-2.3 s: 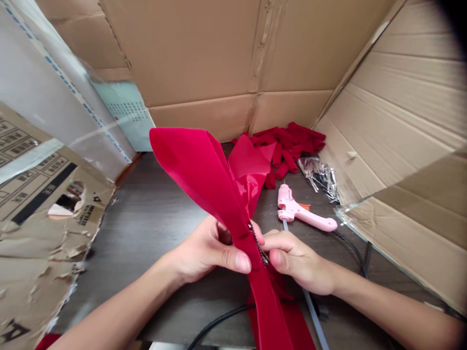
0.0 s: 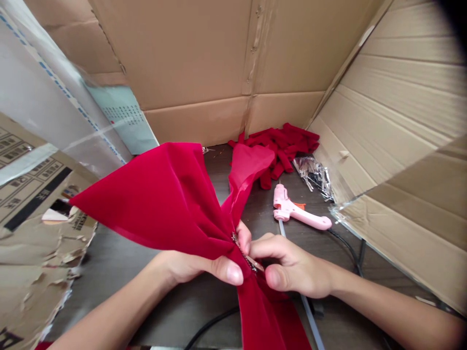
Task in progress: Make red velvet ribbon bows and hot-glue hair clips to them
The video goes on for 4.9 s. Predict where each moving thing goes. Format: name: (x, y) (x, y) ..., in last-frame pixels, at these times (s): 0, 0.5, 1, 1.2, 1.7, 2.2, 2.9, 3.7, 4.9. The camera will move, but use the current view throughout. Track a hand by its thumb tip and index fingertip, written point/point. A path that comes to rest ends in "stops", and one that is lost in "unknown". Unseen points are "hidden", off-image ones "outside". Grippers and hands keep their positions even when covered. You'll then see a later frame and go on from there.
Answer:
large red velvet bow: (232, 251) (234, 253) (242, 248) (241, 248) (239, 245) (239, 244) (242, 249) (242, 239) (211, 216)
metal hair clip: (247, 255) (246, 259) (254, 251) (252, 258) (248, 253) (247, 251) (255, 256) (254, 242) (219, 212)
left hand: (245, 291)/(242, 252) (248, 295)/(239, 259) (248, 262)/(255, 238) (249, 240)/(245, 238) (246, 224)/(231, 245) (245, 224)/(237, 244) (250, 232)/(236, 250) (250, 250)/(239, 256) (202, 224)/(219, 211)
right hand: (271, 285)/(272, 279) (265, 291)/(264, 285) (262, 296)/(256, 266) (254, 300)/(258, 266) (254, 290)/(233, 265) (246, 291)/(225, 265) (257, 298)/(227, 272) (265, 272)/(245, 281) (253, 302)/(227, 265)

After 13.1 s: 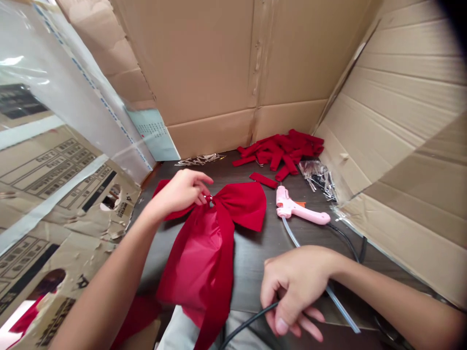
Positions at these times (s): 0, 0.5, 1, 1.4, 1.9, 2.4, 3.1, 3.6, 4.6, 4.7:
large red velvet bow: (212, 216) (218, 221) (207, 202) (201, 192) (199, 184) (209, 187) (220, 202) (211, 193) (218, 194) (217, 194)
metal hair clip: (209, 200) (217, 206) (203, 195) (189, 185) (180, 174) (199, 182) (221, 190) (212, 180) stops
left hand: (200, 193)/(214, 186) (213, 209)/(218, 208) (200, 195)/(204, 190) (190, 193)/(195, 186) (178, 175)/(182, 175) unknown
right hand: (288, 349)/(283, 336) (233, 242)/(233, 240) (222, 207)/(222, 199) (230, 171)/(231, 168) (231, 164)/(232, 163) (231, 112)/(223, 113) (222, 216)/(219, 207) (227, 247)/(218, 231) (267, 181)/(268, 179) (269, 182)/(270, 181)

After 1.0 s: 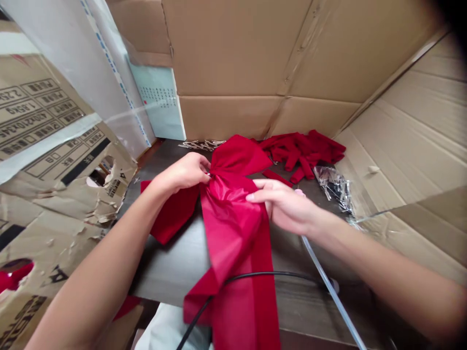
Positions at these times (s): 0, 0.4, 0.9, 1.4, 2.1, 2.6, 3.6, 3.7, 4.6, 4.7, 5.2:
large red velvet bow: (220, 193) (216, 180) (216, 170) (220, 175) (237, 195) (231, 183) (238, 186) (239, 185) (246, 195) (247, 196) (252, 200)
metal hair clip: (216, 184) (206, 169) (201, 153) (220, 168) (238, 182) (232, 168) (236, 170) (236, 169) (245, 179) (246, 180) (252, 184)
short red velvet strip: (277, 177) (277, 177) (277, 177) (277, 177) (277, 177) (277, 177) (276, 177) (274, 177) (275, 186) (275, 186) (274, 193)
left hand: (209, 183)/(215, 177) (208, 180)/(212, 172) (200, 153)/(202, 155) unknown
right hand: (244, 203)/(243, 193) (253, 161)/(253, 158) (255, 153)/(254, 152) (271, 87)/(258, 87) (239, 212)/(233, 201) (249, 252)/(234, 230) (284, 179)/(284, 177) (284, 181)/(284, 179) (285, 185)/(283, 185) (285, 184)/(283, 185) (281, 187)/(278, 190)

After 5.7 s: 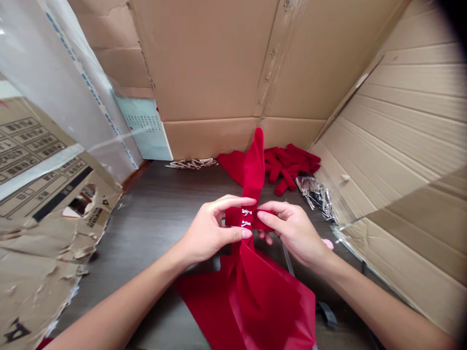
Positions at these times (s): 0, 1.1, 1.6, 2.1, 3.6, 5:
large red velvet bow: (247, 233) (242, 231) (243, 232) (248, 234) (250, 243) (248, 241)
left hand: (257, 235)/(257, 204) (250, 226)/(246, 200) (252, 227)/(247, 204) (257, 235)/(257, 209) (259, 238)/(257, 213) (262, 241)/(259, 212)
right hand: (256, 214)/(253, 214) (251, 223)/(250, 211) (251, 220)/(251, 211) (251, 218)/(255, 216) (253, 218)/(257, 226) (257, 218)/(263, 226)

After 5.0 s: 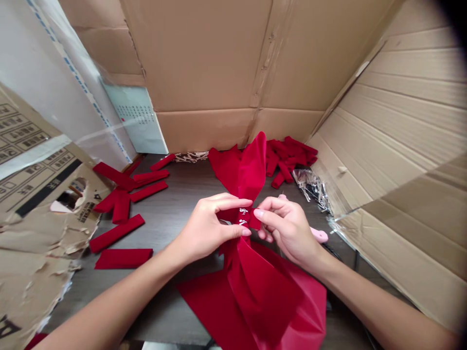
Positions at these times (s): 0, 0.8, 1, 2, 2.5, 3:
short red velvet strip: (250, 217) (249, 221) (239, 218) (238, 212) (240, 212) (245, 215)
left hand: (257, 233)/(255, 204) (256, 236)/(258, 207) (256, 237)/(258, 208) (263, 232)/(241, 202) (263, 222)/(243, 222) (252, 221)/(246, 227)

